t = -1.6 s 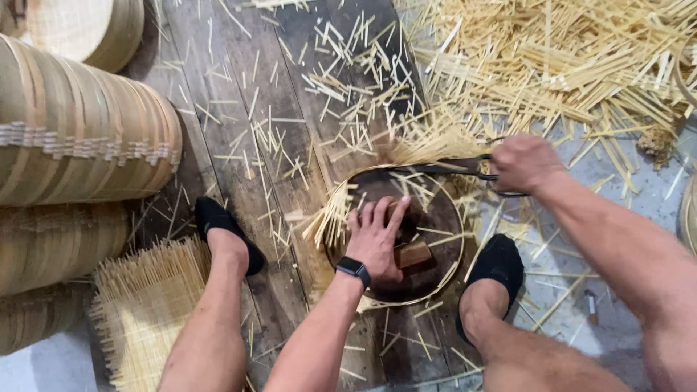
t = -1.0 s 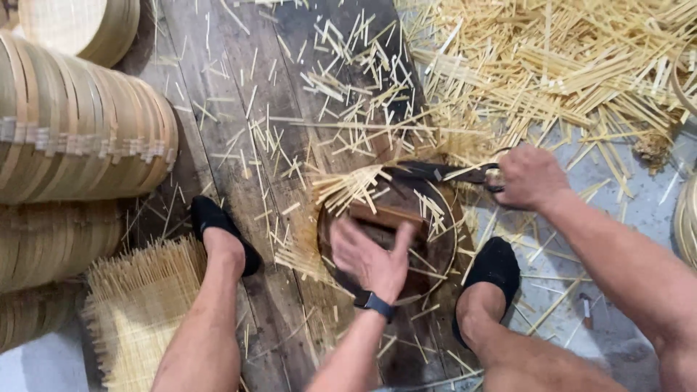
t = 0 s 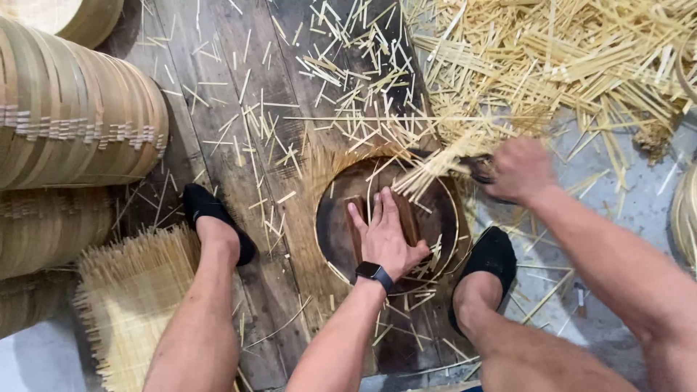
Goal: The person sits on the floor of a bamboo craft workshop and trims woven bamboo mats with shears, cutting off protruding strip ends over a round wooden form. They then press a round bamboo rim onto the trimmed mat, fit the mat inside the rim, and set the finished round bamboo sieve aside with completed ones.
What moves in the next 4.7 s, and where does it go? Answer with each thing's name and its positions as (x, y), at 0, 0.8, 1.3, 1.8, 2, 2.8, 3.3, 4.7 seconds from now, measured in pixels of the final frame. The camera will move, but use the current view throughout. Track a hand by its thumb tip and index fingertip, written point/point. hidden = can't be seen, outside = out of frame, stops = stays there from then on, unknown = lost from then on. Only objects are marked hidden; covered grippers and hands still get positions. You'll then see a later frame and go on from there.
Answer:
black metal shears: (470, 166) (478, 157) (469, 156) (450, 157) (430, 164) (533, 117) (526, 126) (526, 126)
dark round wooden form with two cleats: (387, 223) (381, 214) (380, 218) (380, 225) (379, 228) (394, 225) (390, 227) (395, 203)
round woven bamboo sieve: (387, 225) (381, 216) (380, 221) (379, 229) (378, 232) (394, 227) (390, 229) (394, 208)
left hand: (423, 245)/(379, 185) (394, 251)/(404, 200) (388, 260)/(410, 229) (375, 266)/(402, 250) (378, 262)/(396, 256) (389, 152)/(381, 144) (397, 158)/(390, 155) (360, 256)/(359, 259)
right hand: (486, 184)/(512, 172) (505, 172)/(515, 162) (505, 169)/(522, 167) (488, 173)/(514, 158) (462, 170)/(484, 161) (527, 160)/(567, 142) (448, 207)/(458, 214) (464, 213)/(473, 216)

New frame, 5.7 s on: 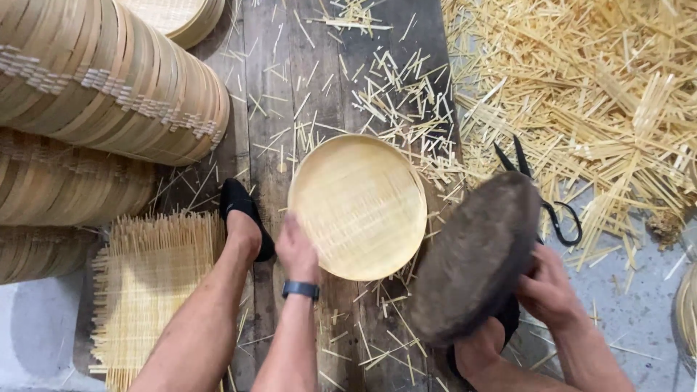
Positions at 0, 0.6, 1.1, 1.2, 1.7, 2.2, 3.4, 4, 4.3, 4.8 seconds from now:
dark round wooden form with two cleats: (476, 258) (485, 261) (434, 214) (436, 219) (386, 218) (386, 218) (386, 218) hidden hidden hidden
round woven bamboo sieve: (357, 207) (318, 59) outside stops
square woven bamboo mat: (156, 303) (156, 303) (156, 303) (166, 296) (144, 296) (167, 297) (32, 262) (410, 217) (411, 221) (426, 219)
left hand: (287, 215)/(297, 210) (326, 152)/(328, 154) (251, 249)/(241, 235) (245, 267)/(233, 256) (172, 311)/(172, 308) (254, 297)/(215, 292) (126, 308)/(128, 280) (358, 233)/(342, 219) (345, 236)/(337, 228) (391, 269)/(384, 213)
right hand: (508, 276)/(494, 247) (532, 281)/(514, 254) (511, 218)/(483, 211) (524, 223)/(487, 221) (463, 273)/(465, 286) (471, 266)/(470, 277) (507, 217)/(497, 234) (496, 224)/(496, 221) (483, 233)/(484, 224) (488, 232)/(495, 231)

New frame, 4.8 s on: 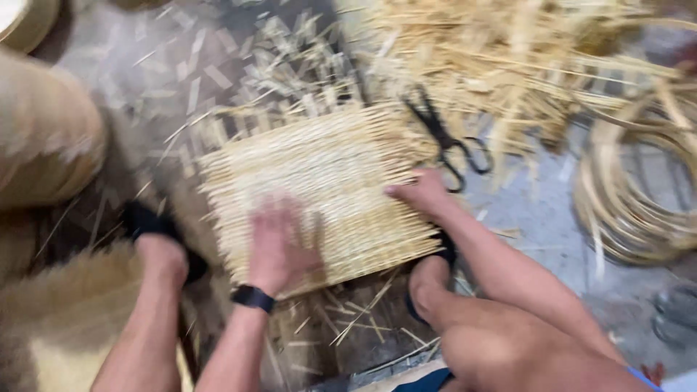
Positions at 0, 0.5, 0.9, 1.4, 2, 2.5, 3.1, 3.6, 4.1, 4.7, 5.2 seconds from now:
square woven bamboo mat: (321, 198) (319, 198) (319, 198) (319, 198) (319, 198) (319, 198) (319, 198) (319, 198) (319, 198) (354, 188) (362, 181)
thin round bamboo rim: (632, 74) outside (630, 67) (349, 110) (318, 204) (311, 199) (325, 196) (325, 197) (324, 204) (358, 202) (361, 187)
left hand: (309, 255)/(286, 203) (340, 283)/(346, 221) (372, 250)/(341, 191) (172, 188)/(211, 195) (205, 186)/(219, 204) (249, 211)/(244, 205) (264, 220)/(262, 217) (272, 215)/(264, 214) (271, 225)/(262, 222) (325, 141)/(323, 132) (331, 133)/(332, 132)
right hand: (388, 192)/(396, 188) (637, 150)/(657, 142) (609, 95)/(587, 101) outside/(521, 1) (400, 117)/(393, 144) (389, 171)/(394, 170) (400, 175)/(401, 166) (399, 171)/(403, 165) (393, 181)/(402, 168) (341, 274)/(331, 239) (348, 116)/(353, 102)

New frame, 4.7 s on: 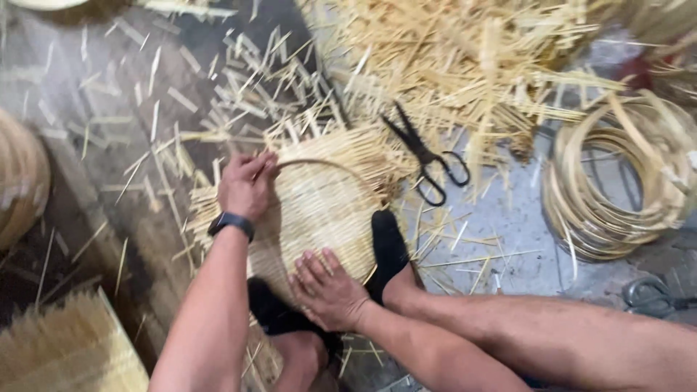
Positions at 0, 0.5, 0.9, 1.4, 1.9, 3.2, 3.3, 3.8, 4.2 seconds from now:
dark round wooden form with two cleats: hidden hidden hidden hidden hidden (302, 225) (302, 225) (289, 230) (293, 238)
square woven bamboo mat: (314, 218) (325, 211) (306, 232) (300, 250) (287, 236) (298, 227) (298, 227) (287, 230) (289, 238)
thin round bamboo rim: (321, 234) (320, 224) (303, 240) (302, 253) (289, 231) hidden hidden hidden hidden
left hand: (274, 164)/(270, 155) (280, 155)/(281, 153) (273, 155)/(266, 171) (240, 191)/(237, 207) (177, 220)/(189, 225) (202, 226)/(200, 238) (256, 201)/(209, 193) (321, 263)/(286, 187) (327, 260)/(288, 194)
right hand: (307, 309)/(292, 274) (301, 142)/(304, 126) (300, 162)/(304, 167) (307, 171)/(312, 180) (372, 152)/(382, 149) (402, 174)/(387, 176) (414, 163)/(417, 163) (426, 175)/(444, 156) (425, 174)/(437, 150)

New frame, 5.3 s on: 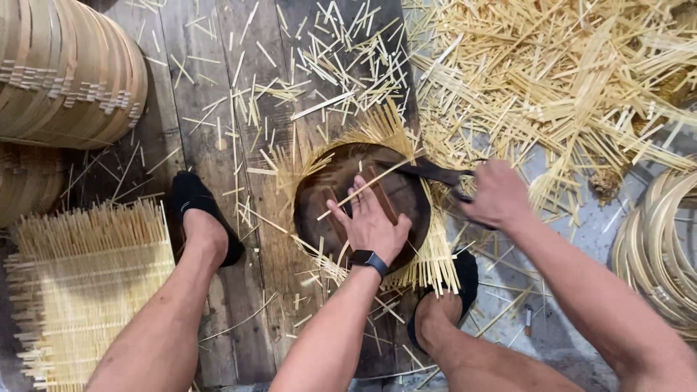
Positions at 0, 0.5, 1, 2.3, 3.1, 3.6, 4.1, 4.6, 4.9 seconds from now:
black metal shears: (444, 176) (428, 168) (429, 166) (439, 166) (469, 177) (448, 185) (457, 179) (454, 181) (441, 183)
dark round wooden form with two cleats: (362, 209) (364, 214) (365, 217) (367, 209) (365, 222) stops
square woven bamboo mat: (364, 211) (363, 217) (363, 219) (363, 214) (363, 224) stops
left hand: (404, 219)/(354, 178) (406, 233)/(360, 180) (371, 239)/(378, 187) (370, 253)/(379, 214) (391, 213)/(333, 201) (396, 215)/(338, 199) (399, 240)/(355, 193) (387, 251)/(370, 199) (376, 257)/(375, 203)
right hand: (451, 193)/(485, 187) (447, 187)/(464, 167) (448, 177)/(464, 175) (450, 187)/(476, 174) (478, 193)/(497, 178) (470, 198)/(477, 189) (479, 183)/(492, 182) (472, 186)/(490, 184) (453, 182)/(466, 186)

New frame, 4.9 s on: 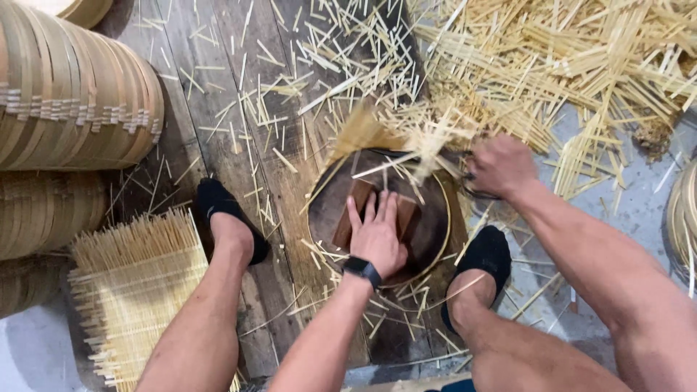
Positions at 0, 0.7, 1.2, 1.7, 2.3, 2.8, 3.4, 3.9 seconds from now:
black metal shears: (457, 166) (464, 165) (459, 158) (441, 157) (444, 156) (549, 137) (604, 132) (604, 132)
dark round wooden form with two cleats: (379, 217) (382, 213) (381, 212) (381, 215) (382, 215) (375, 227) (410, 222) (400, 225)
thin round bamboo rim: (379, 219) (382, 216) (381, 214) (381, 216) (382, 218) (375, 227) (410, 222) (400, 225)
left hand: (395, 246)/(389, 192) (410, 237)/(400, 193) (395, 240)/(406, 201) (388, 251)/(414, 223) (405, 201)/(348, 194) (389, 91)/(337, 31) (408, 152)/(392, 150) (382, 152)/(366, 142)
right hand: (474, 163)/(488, 165) (489, 180)/(509, 166) (482, 170)/(502, 158) (491, 169)/(505, 159) (457, 166)/(477, 153) (549, 177)/(591, 162) (467, 207)/(475, 208) (459, 205)/(471, 212)

